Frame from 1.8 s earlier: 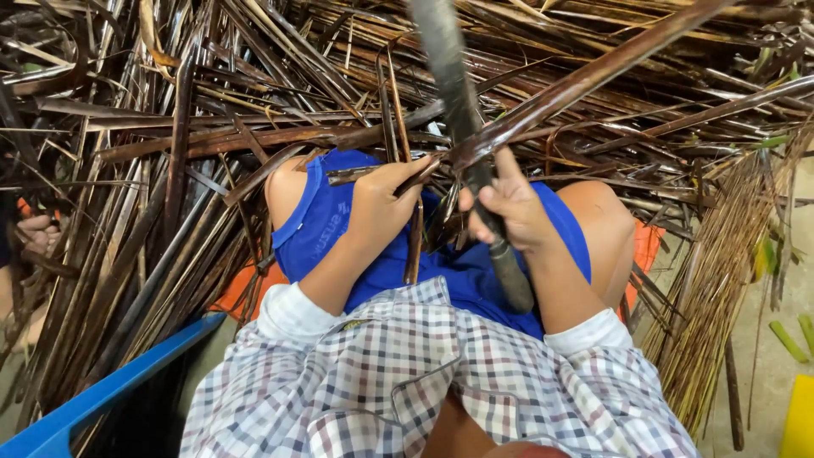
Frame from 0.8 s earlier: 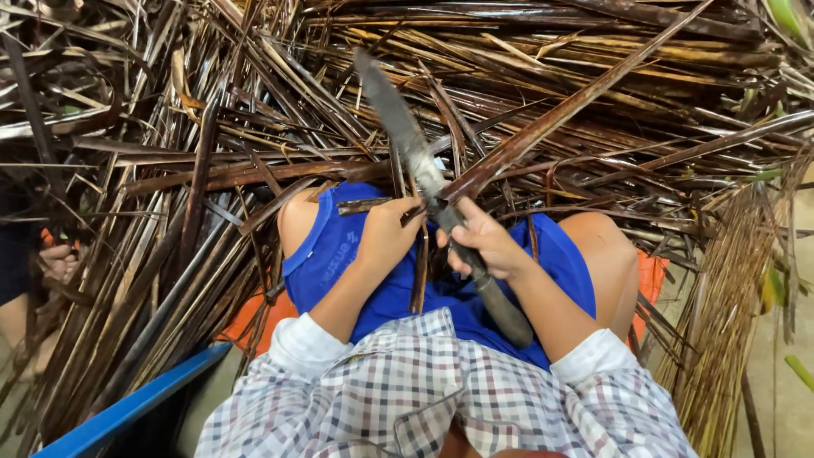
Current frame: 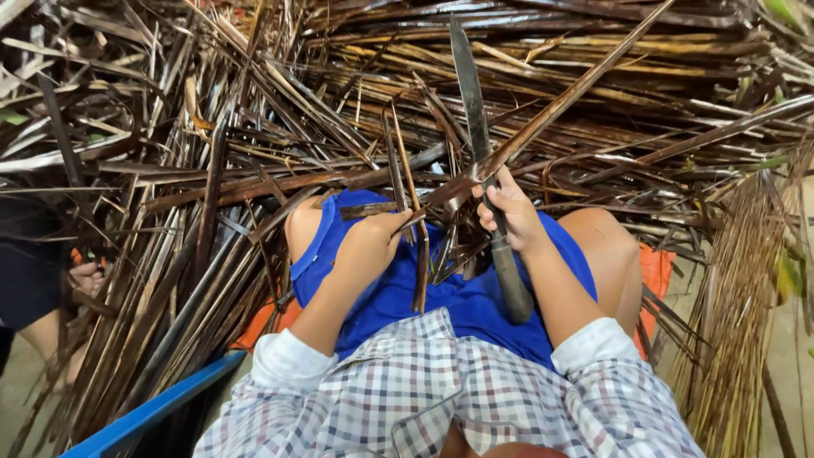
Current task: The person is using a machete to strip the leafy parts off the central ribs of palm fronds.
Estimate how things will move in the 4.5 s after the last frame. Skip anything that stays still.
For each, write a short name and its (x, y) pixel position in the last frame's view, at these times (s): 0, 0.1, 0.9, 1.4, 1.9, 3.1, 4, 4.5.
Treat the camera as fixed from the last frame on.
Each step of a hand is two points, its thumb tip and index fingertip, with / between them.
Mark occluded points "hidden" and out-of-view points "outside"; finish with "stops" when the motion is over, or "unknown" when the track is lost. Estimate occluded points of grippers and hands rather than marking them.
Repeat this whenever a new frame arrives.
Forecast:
machete with dark blade: (483, 168) (483, 164) (516, 150) (548, 159) (589, 138) (465, 230) (664, 152) (368, 76)
brown palm leaflet with thin rib: (541, 123) (542, 120) (511, 170) (495, 193) (441, 185) (478, 396) (512, 181) (406, 67)
left hand: (399, 232)/(408, 214) (400, 234)/(409, 217) (340, 259)/(367, 246) (260, 291)/(295, 277) (143, 252)/(158, 251) (437, 250)/(448, 243) outside/(451, 16) (399, 124)/(395, 128)
right hand: (488, 187)/(485, 158) (488, 187)/(486, 157) (513, 183)/(518, 166) (538, 182)/(548, 154) (578, 155)/(586, 137) (475, 276)/(473, 218) (617, 259)/(648, 190) (417, 151)/(418, 57)

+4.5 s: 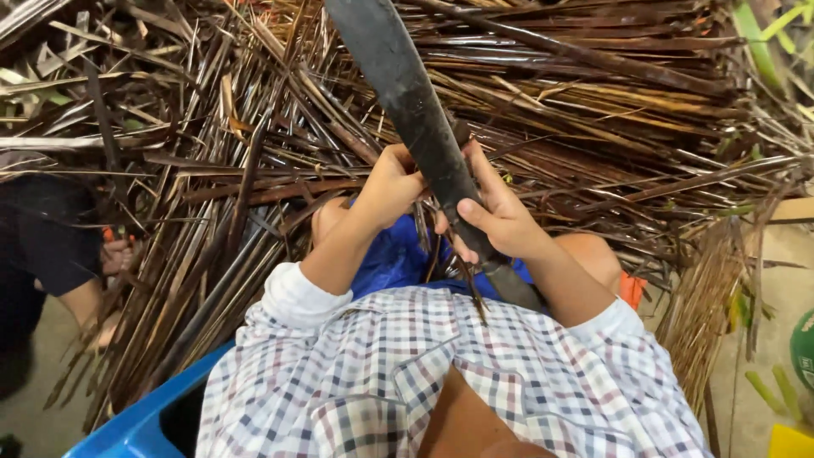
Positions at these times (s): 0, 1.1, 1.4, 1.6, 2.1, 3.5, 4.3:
machete with dark blade: (430, 142) (449, 134) (516, 134) (509, 132) (516, 127) (467, 127) (528, 128)
brown palm leaflet with thin rib: (458, 134) (477, 133) (498, 128) (488, 125) (489, 132) (463, 149) (490, 139)
left hand: (443, 170)/(441, 176) (394, 187)/(401, 189) (357, 197)/(357, 210) (339, 197)/(344, 202) (297, 206)/(316, 206) (299, 220)/(312, 218) (286, 229)/(300, 230)
right hand: (461, 204)/(470, 133) (470, 180)/(472, 126) (520, 160)/(533, 105) (514, 161)/(527, 107) (521, 163)/(535, 101) (482, 192)/(490, 126) (527, 179)/(551, 110)

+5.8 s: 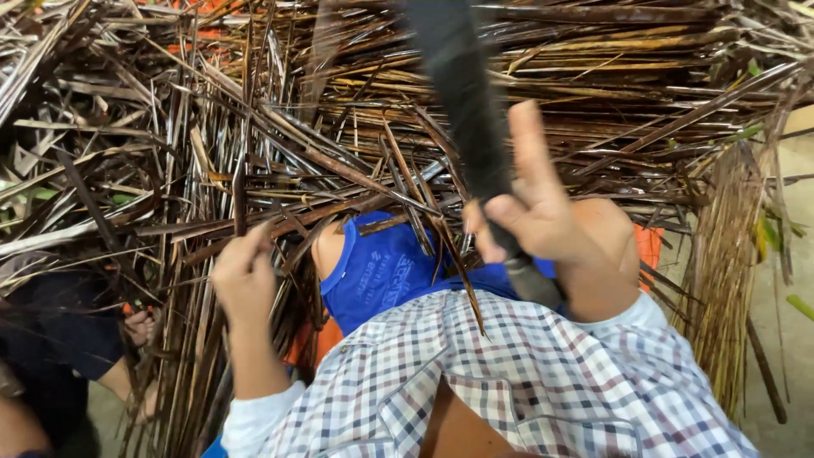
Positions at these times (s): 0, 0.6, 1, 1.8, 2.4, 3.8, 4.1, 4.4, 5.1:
machete with dark blade: (477, 134) (382, 147) (414, 142) (481, 131) (520, 124) (562, 119) (552, 120) (547, 115) (456, 141)
brown palm leaflet with thin rib: hidden (445, 142) (463, 134) (459, 157) (475, 157) (485, 162) (477, 160) (246, 237) (423, 159)
left hand: (254, 250)/(271, 228) (295, 247)/(310, 231) (295, 250)/(309, 237) (310, 256)/(318, 254) (302, 269)/(311, 264) (284, 277)/(297, 271) (269, 281)/(281, 270) (259, 249)/(259, 245) (439, 176)/(430, 147)
right hand: (496, 208)/(529, 110) (440, 222)/(430, 144) (459, 215)/(452, 132) (501, 203)/(516, 108) (531, 198)/(557, 102) (559, 192)/(609, 94) (551, 193)/(599, 93) (541, 176)/(614, 76) (469, 182)/(462, 130)

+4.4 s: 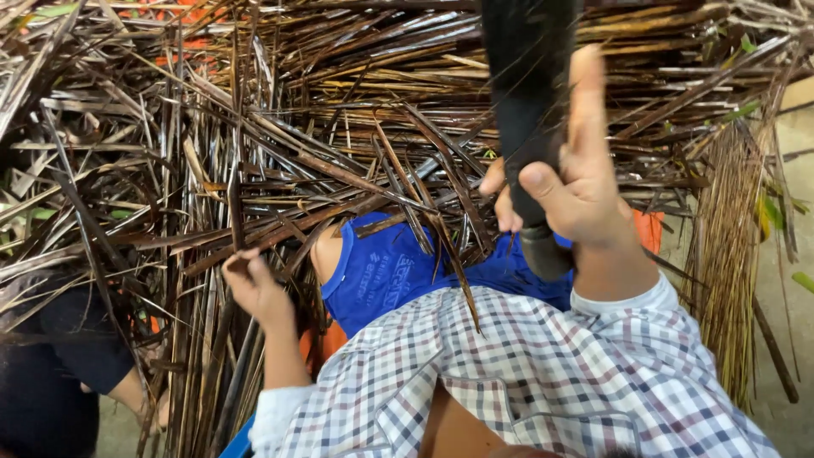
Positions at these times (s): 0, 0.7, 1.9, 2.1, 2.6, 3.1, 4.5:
machete with dark blade: (530, 108) (439, 141) (425, 143) (523, 109) (356, 179) (441, 135) (466, 195)
brown palm leaflet with thin rib: (239, 248) (410, 159) (445, 143) (373, 192) (395, 139) (381, 168) hidden
left hand: (254, 259)/(253, 255) (427, 176)/(416, 147) (390, 191)/(403, 192) (354, 204)/(366, 201) (351, 193)/(356, 189) (335, 215)/(343, 211) (411, 232)/(402, 243)
right hand: (528, 171)/(596, 64) (458, 180)/(448, 127) (467, 207)/(468, 130) (530, 138)/(555, 41) (427, 242)/(410, 159) (467, 183)/(468, 89) (507, 207)/(493, 210)

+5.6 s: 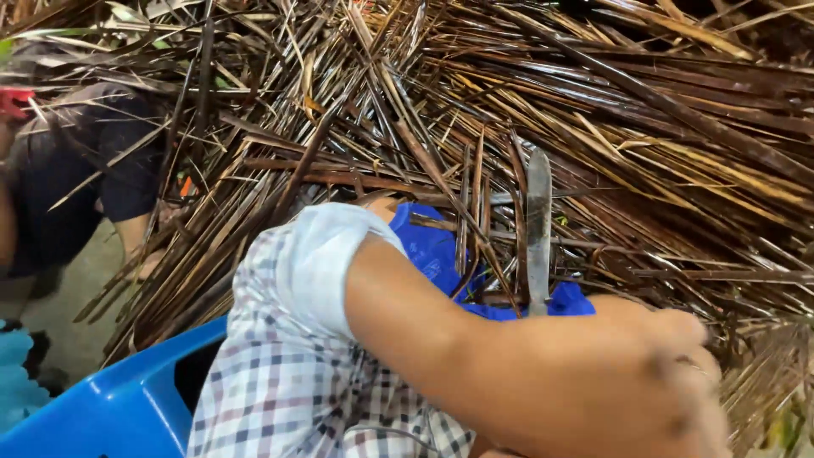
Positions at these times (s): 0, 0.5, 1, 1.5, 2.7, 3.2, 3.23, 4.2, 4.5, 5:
long dark brown palm leaflet: (661, 102) (661, 102) (661, 102) (631, 42) (537, 163) (562, 171) (562, 155) (424, 67) (432, 87) (414, 73)
left hand: (668, 396)/(664, 429) (556, 370)/(513, 343) (404, 225)/(398, 222) (435, 224)/(443, 214) (440, 226)/(449, 222) (515, 254)/(521, 250) (514, 248)/(517, 242) (413, 166)/(423, 145) (445, 206)/(436, 171) (423, 201)/(431, 191)

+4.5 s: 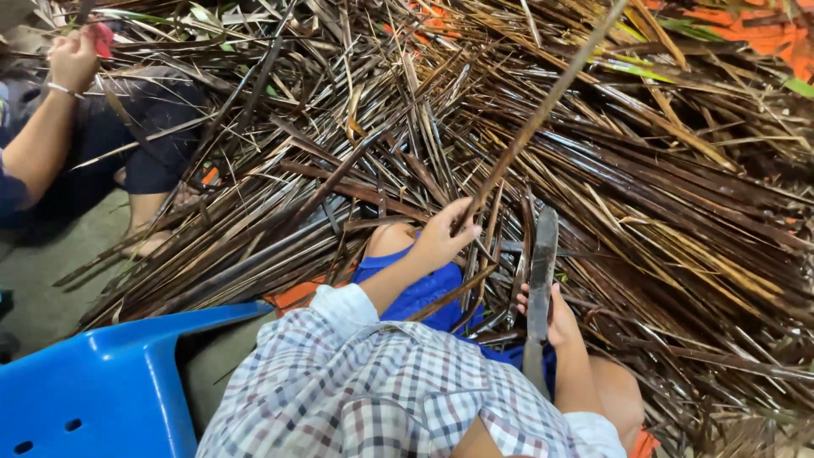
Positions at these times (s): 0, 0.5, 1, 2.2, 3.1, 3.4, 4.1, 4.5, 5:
machete with dark blade: (538, 303) (554, 284) (495, 266) (503, 254) (538, 219) (530, 224) (529, 228) stops
long dark brown palm leaflet: (544, 108) (506, 103) (636, 221) (648, 211) (642, 174) (632, 187) (616, 188) (613, 189) (615, 198)
left hand: (482, 230)/(478, 198) (454, 226)/(461, 219) (497, 277)/(493, 253) (506, 273)/(507, 281) (525, 230)/(532, 230) (525, 225)/(532, 227) (525, 228)/(524, 228) (516, 226)/(517, 231) (511, 237)/(512, 238)
right hand: (553, 280)/(533, 278) (551, 294)/(555, 278) (502, 298)/(524, 260) (507, 290)/(530, 250) (535, 258)/(565, 212) (529, 261)/(557, 214) (531, 267)/(548, 216) (527, 264)/(553, 214) (528, 262)/(558, 218)

